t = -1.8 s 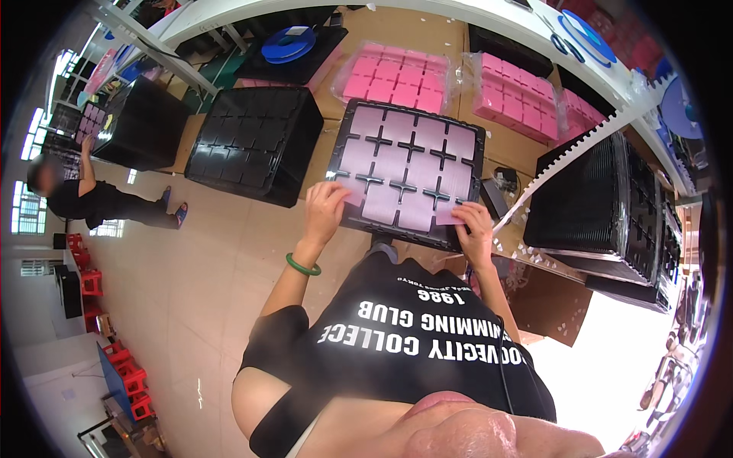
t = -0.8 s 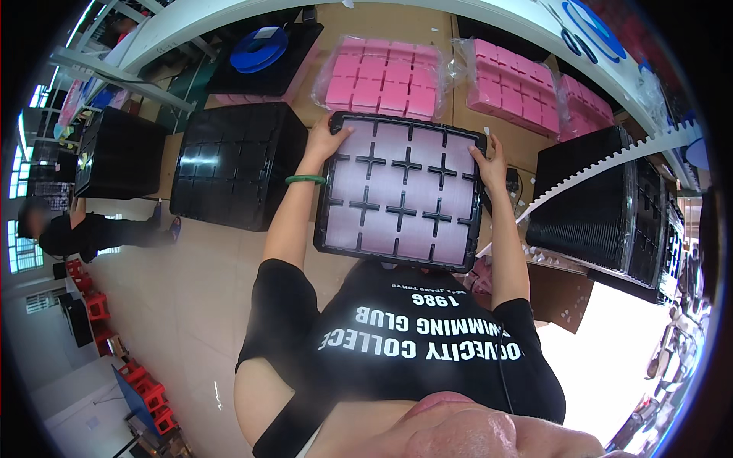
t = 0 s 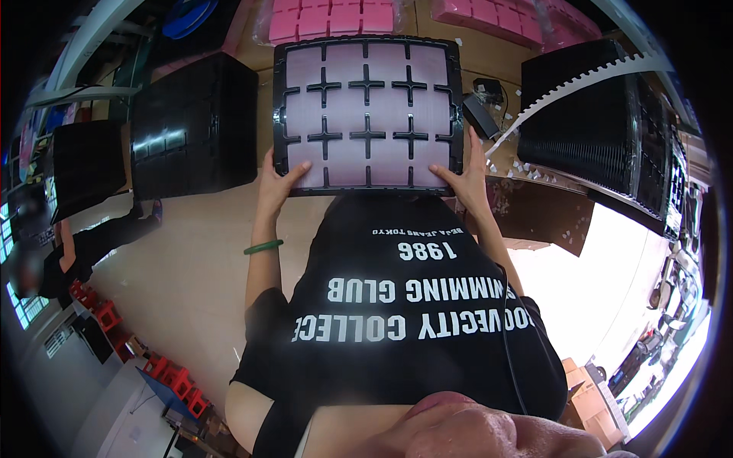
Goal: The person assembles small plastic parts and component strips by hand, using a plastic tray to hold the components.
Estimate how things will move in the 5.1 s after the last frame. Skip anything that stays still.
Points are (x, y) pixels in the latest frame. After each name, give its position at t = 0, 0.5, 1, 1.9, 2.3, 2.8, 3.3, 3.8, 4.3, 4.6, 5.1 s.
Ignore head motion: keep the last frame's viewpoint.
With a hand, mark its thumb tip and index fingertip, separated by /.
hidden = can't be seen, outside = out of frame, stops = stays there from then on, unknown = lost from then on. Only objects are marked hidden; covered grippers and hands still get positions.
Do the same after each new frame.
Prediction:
left hand: (308, 166)/(282, 147) (298, 180)/(268, 157) (300, 166)/(290, 162) (297, 167)/(268, 155) (297, 144)/(262, 138) (299, 56)/(289, 43) (297, 60)/(294, 57) (292, 56)/(288, 46) (308, 59)/(273, 43) (296, 55)/(268, 49) (356, 59)/(347, 41)
right hand: (434, 172)/(471, 133) (438, 177)/(474, 135) (449, 167)/(481, 134) (441, 165)/(474, 132) (433, 173)/(468, 133) (433, 167)/(468, 135) (434, 164)/(464, 134) (435, 164)/(463, 134) (439, 160)/(466, 133) (442, 99)/(473, 78) (442, 56)/(475, 47)

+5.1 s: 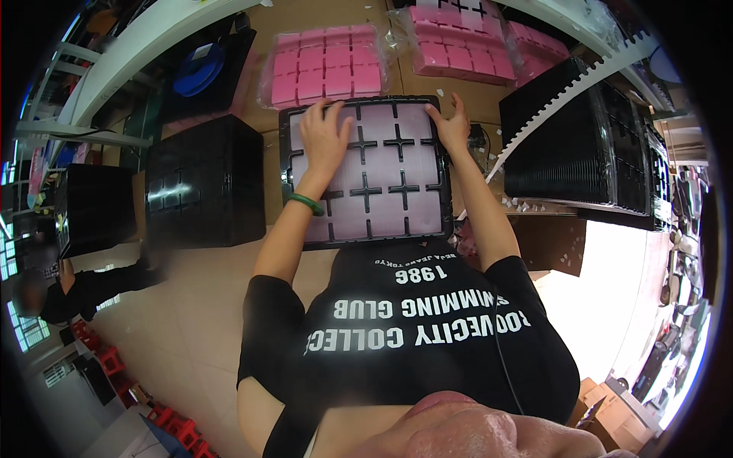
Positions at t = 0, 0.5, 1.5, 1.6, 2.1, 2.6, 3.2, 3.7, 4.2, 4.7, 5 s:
pink slotted foam sheet: (365, 167) (365, 167) (365, 167) (365, 167) (365, 167) (365, 167) (362, 170) (135, 217) hidden hidden hidden
black plastic tray: (365, 169) (365, 169) (365, 169) (365, 169) (365, 169) (365, 169) (363, 173) (132, 214) (181, 193) (192, 199) (192, 199)
long white notched tape strip: (558, 103) (558, 103) (558, 103) (558, 103) (558, 103) (558, 103) (558, 103) (558, 103) (558, 103) (558, 103) (543, 139)
left hand: (350, 120)/(341, 104) (420, 109)/(417, 104) (418, 148)/(419, 130) (408, 174)/(409, 149) (404, 257)/(412, 228) (321, 219)/(290, 200) (302, 216)/(283, 203) (104, 327)/(93, 305) (228, 204)/(226, 206) (266, 185)/(253, 176) (466, 203)/(465, 194)
right hand: (425, 108)/(453, 95) (454, 164)/(477, 148) (440, 166)/(464, 146) (430, 171)/(455, 148) (424, 225)/(450, 178) (422, 212)/(445, 169) (441, 208)/(468, 168) (445, 188)/(472, 149) (460, 197)/(481, 163) (495, 163)/(517, 144) (482, 191)/(479, 188)

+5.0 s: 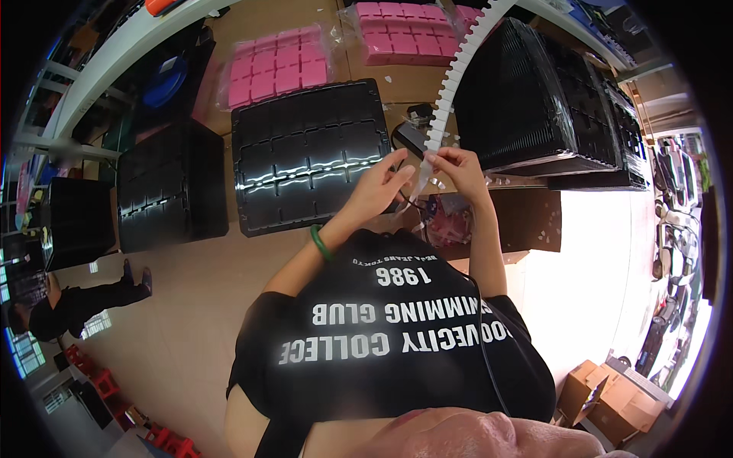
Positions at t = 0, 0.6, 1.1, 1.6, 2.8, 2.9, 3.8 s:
long white notched tape strip: (456, 74) (466, 125) (447, 150) (412, 147) (374, 123) (382, 121) (357, 157)
left hand: (410, 170)/(411, 164) (412, 211)/(414, 235) (414, 236)/(417, 258) (406, 232)/(409, 255) (399, 225)/(398, 251) (401, 225)/(400, 250) (385, 239)/(390, 260)
right hand: (431, 161)/(429, 159) (421, 204)/(406, 194) (383, 190)/(383, 186) (381, 188)/(382, 181) (385, 193)/(388, 190) (387, 194)/(388, 190) (384, 189)/(388, 185)

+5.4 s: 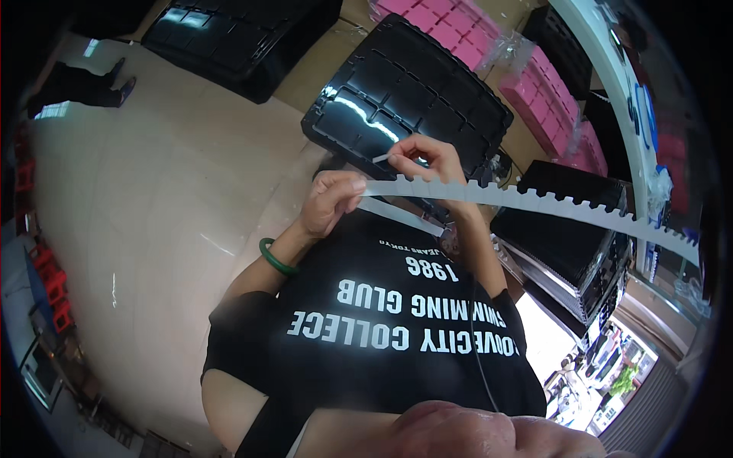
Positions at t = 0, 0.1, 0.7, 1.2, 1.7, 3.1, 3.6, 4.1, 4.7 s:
long white notched tape strip: (544, 204) (540, 212) (531, 190) (553, 210) (539, 196) (571, 220) (575, 218) (559, 225) (561, 234)
small white tape tab: (380, 158) (347, 138) (337, 125) (361, 128) (387, 131) hidden hidden hidden hidden
left hand: (358, 180)/(350, 206) (347, 184)/(336, 207) (343, 169)/(338, 190) (346, 176)/(342, 191) (348, 172)/(347, 190) (410, 197)/(408, 204) (405, 207)/(410, 208) (404, 208)/(412, 209) (411, 207)/(412, 210)
right hand: (401, 163)/(399, 161) (361, 139)/(364, 136) (346, 121)/(351, 117) (338, 128)/(342, 126) (398, 135)/(399, 134) (494, 135)/(492, 134) (484, 126)/(485, 125) (490, 123)/(490, 123) (486, 124)/(490, 121)

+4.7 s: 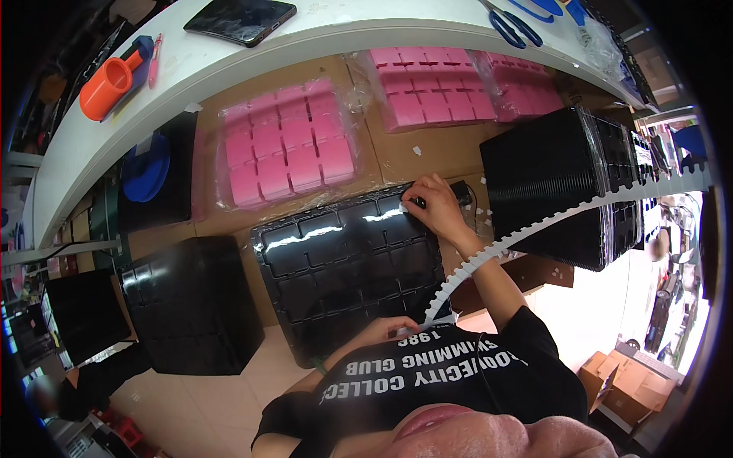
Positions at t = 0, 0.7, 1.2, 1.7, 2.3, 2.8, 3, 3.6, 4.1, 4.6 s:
long white notched tape strip: (555, 219) (552, 213) (551, 211) (537, 224) (547, 207) (551, 207) (546, 199) (531, 196) (486, 197) (517, 209)
small white tape tab: (404, 207) (401, 207) (404, 204) (406, 208) (403, 205) (403, 205) (399, 199) (398, 199) (511, 284) hidden
left hand: (413, 337)/(417, 332) (412, 342)/(418, 328) (413, 342)/(422, 325) (412, 343)/(424, 326) (411, 344)/(421, 330) (419, 352)/(423, 336) (429, 353)/(426, 344) (436, 364)/(431, 357) (439, 347)/(437, 345) (422, 355)/(431, 352)
right hand: (408, 204)/(409, 198) (409, 201)/(409, 196) (411, 198)/(412, 195) (413, 200)/(413, 198) (410, 198)/(411, 196) (409, 201)/(411, 198) (406, 200)/(408, 198) (409, 201)/(410, 198) (506, 278)/(508, 270) (441, 340)/(425, 333)

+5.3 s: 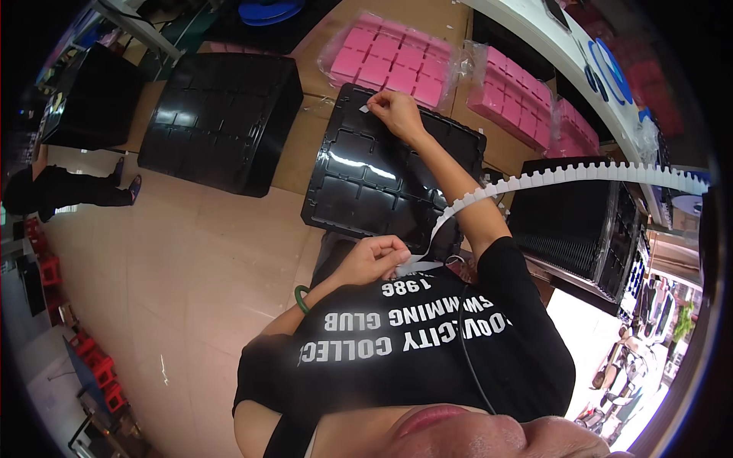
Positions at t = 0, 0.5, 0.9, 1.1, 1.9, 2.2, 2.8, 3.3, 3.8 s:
long white notched tape strip: (550, 177) (543, 173) (560, 167) (550, 166) (590, 195) (560, 210) (582, 186) stops
left hand: (406, 255)/(405, 261) (399, 243)/(398, 251) (391, 244)/(391, 250) (393, 243)/(392, 250) (492, 268)/(500, 251) (457, 276)/(474, 256) (286, 188)/(284, 180) (343, 74)/(350, 65) (342, 79)/(343, 76)
right hand: (371, 107)/(371, 106) (371, 104)/(373, 104) (361, 109)/(368, 103) (360, 112)/(366, 108) (502, 256)/(502, 253) (494, 283)/(495, 277) (443, 245)/(447, 243) (439, 107)/(440, 100) (422, 114)/(423, 104)

